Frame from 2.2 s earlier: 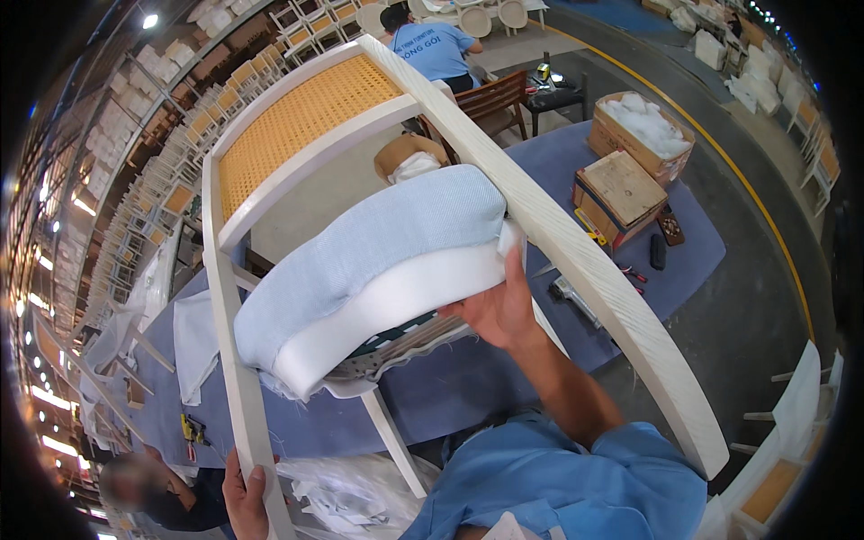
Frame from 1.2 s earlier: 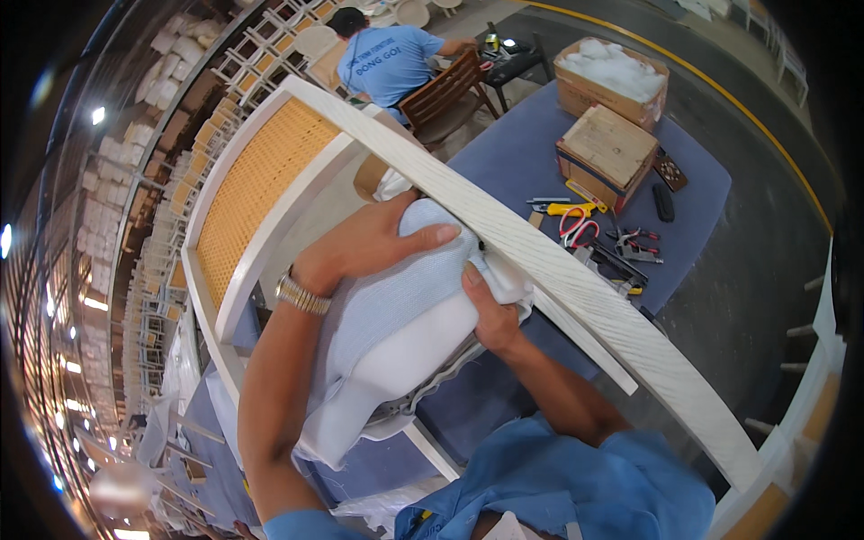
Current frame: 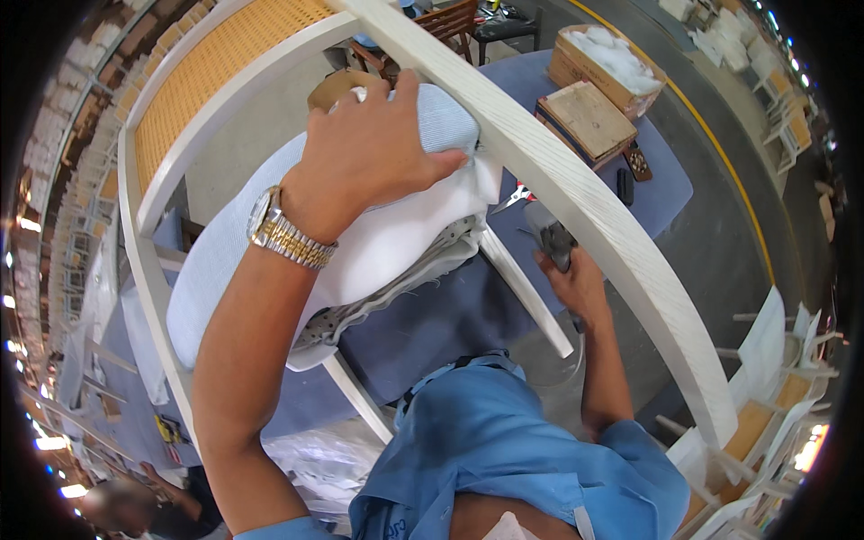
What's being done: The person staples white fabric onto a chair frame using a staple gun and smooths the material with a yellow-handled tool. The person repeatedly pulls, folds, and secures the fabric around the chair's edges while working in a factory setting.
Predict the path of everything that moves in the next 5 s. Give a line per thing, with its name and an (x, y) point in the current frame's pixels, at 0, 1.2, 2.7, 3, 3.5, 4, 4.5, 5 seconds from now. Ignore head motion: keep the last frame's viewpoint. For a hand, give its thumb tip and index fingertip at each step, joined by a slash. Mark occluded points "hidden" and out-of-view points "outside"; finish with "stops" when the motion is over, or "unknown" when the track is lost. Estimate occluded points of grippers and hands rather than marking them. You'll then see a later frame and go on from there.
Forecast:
silver pneumatic staple gun: (551, 238) (529, 229) (504, 259) (491, 260) (490, 262) (502, 236) (472, 288) (456, 283)
pale blue-white seat fabric: (331, 202) (342, 182) (350, 180) (350, 183) (363, 177) (335, 182) (356, 178) (358, 175)
white wooden chair with cane back: (365, 236) (371, 217) (352, 226) (348, 227) (348, 218) (335, 217) (341, 226) (341, 225)
left hand: (446, 156)/(402, 81) (401, 171)/(402, 75) (388, 178)/(379, 82) (378, 182)/(382, 79) (374, 213)/(416, 109) (379, 131)/(370, 91) (363, 196)/(361, 90) (350, 197)/(365, 89)
right hand: (540, 262)/(551, 237) (455, 266)/(472, 220) (436, 284)/(460, 228) (426, 285)/(454, 223) (423, 287)/(450, 225) (439, 261)/(461, 217) (413, 292)/(435, 246) (400, 306)/(428, 233)

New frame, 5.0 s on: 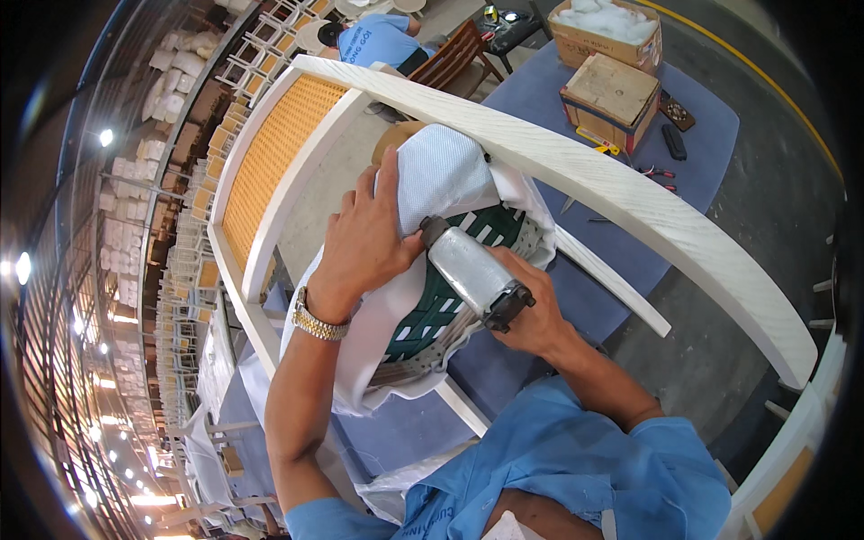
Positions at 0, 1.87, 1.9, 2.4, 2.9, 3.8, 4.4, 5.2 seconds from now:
silver pneumatic staple gun: (474, 273) (461, 299) (459, 300) (486, 263) (474, 276) (433, 324) (464, 281) (433, 328)
pale blue-white seat fabric: (409, 216) (397, 225) (397, 226) (363, 256) (389, 225) (394, 223) (373, 237) (383, 242)
white wooden chair with cane back: (408, 259) (402, 269) (402, 269) (377, 280) (399, 267) (401, 264) (385, 270) (386, 279)
left hand: (410, 235)/(387, 149) (399, 257)/(367, 175) (399, 258)/(367, 176) (344, 204)/(336, 160) (400, 255)/(357, 185) (390, 276)/(365, 188) (380, 249)/(355, 192) (377, 287)/(351, 199)
right hand: (472, 315)/(474, 245) (462, 331)/(460, 266) (461, 333)/(458, 270) (483, 298)/(480, 257) (469, 305)/(473, 260) (444, 354)/(434, 289) (463, 300)/(463, 263) (441, 355)/(431, 298)

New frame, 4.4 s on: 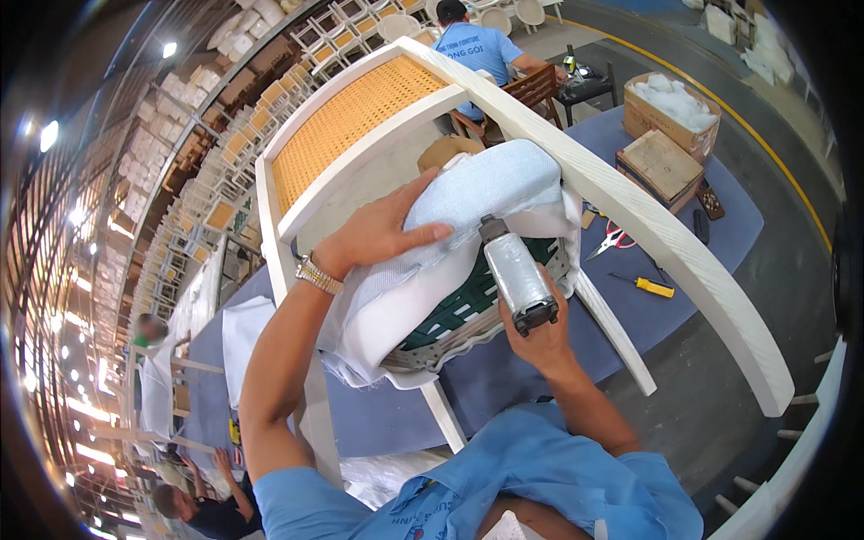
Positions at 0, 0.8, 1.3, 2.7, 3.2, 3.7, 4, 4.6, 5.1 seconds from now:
silver pneumatic staple gun: (517, 277) (479, 312) (528, 324) (535, 351) stops
pale blue-white seat fabric: (439, 216) (447, 223) (431, 228) (449, 227) (453, 218) (431, 232) (453, 226) (445, 222) (459, 227)
white wooden chair with cane back: (439, 250) (438, 258) (424, 270) (453, 240) (458, 238) (437, 256) (459, 252) (447, 249) (464, 247)
left hand: (445, 228)/(432, 173) (424, 264)/(434, 175) (434, 269)/(398, 184) (437, 285)/(370, 218) (423, 288)/(368, 217) (438, 281)/(378, 217) (435, 281)/(377, 214) (438, 282)/(384, 211) (495, 162)/(486, 161)
right hand: (501, 298)/(513, 265) (465, 344)/(476, 286) (532, 350)/(531, 318) (430, 193)/(424, 188) (405, 146)/(413, 162) (505, 230)/(463, 169) (534, 132)/(499, 86) (575, 236)/(520, 160) (612, 370)/(613, 329)

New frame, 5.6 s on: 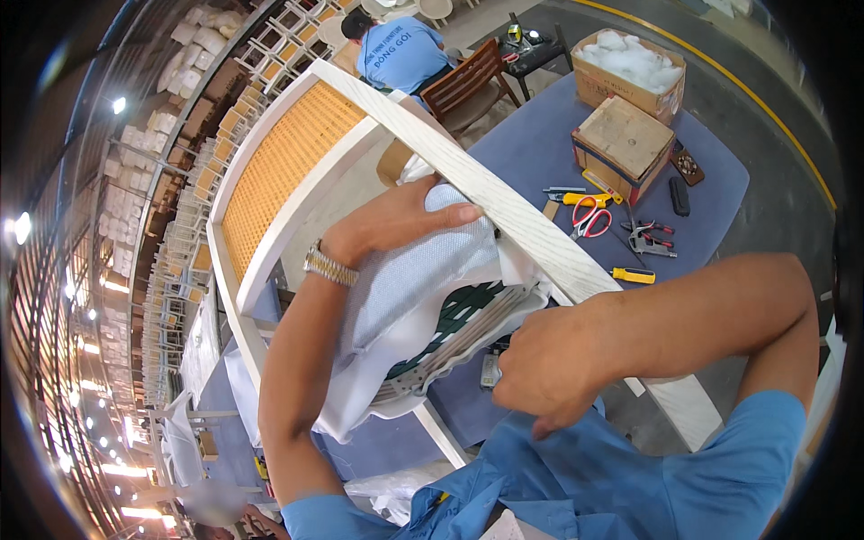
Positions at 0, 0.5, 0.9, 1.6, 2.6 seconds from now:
silver pneumatic staple gun: (493, 367) (493, 367) (493, 367) (507, 351) (498, 295)
white wooden chair with cane back: (409, 290) (412, 303) (406, 306) (411, 309) (414, 313)
left hand: (477, 210)/(450, 180) (455, 207)/(438, 183) (463, 247)/(430, 169) (460, 253)/(428, 172) (441, 266)/(432, 175)
right hand: (543, 433)/(542, 392) (538, 408)/(527, 375) (554, 366)/(554, 349) (509, 381)/(507, 350) (489, 334)/(500, 293)

